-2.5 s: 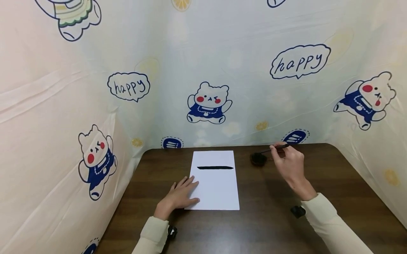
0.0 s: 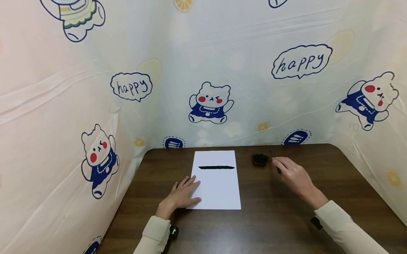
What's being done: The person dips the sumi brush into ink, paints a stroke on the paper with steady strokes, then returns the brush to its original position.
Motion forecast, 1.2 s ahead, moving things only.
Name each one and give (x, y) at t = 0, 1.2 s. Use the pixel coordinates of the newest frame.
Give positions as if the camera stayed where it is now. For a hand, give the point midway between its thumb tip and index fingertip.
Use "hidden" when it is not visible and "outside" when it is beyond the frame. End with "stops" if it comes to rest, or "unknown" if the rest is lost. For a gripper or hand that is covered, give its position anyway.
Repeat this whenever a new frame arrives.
right hand: (270, 163) (269, 174)

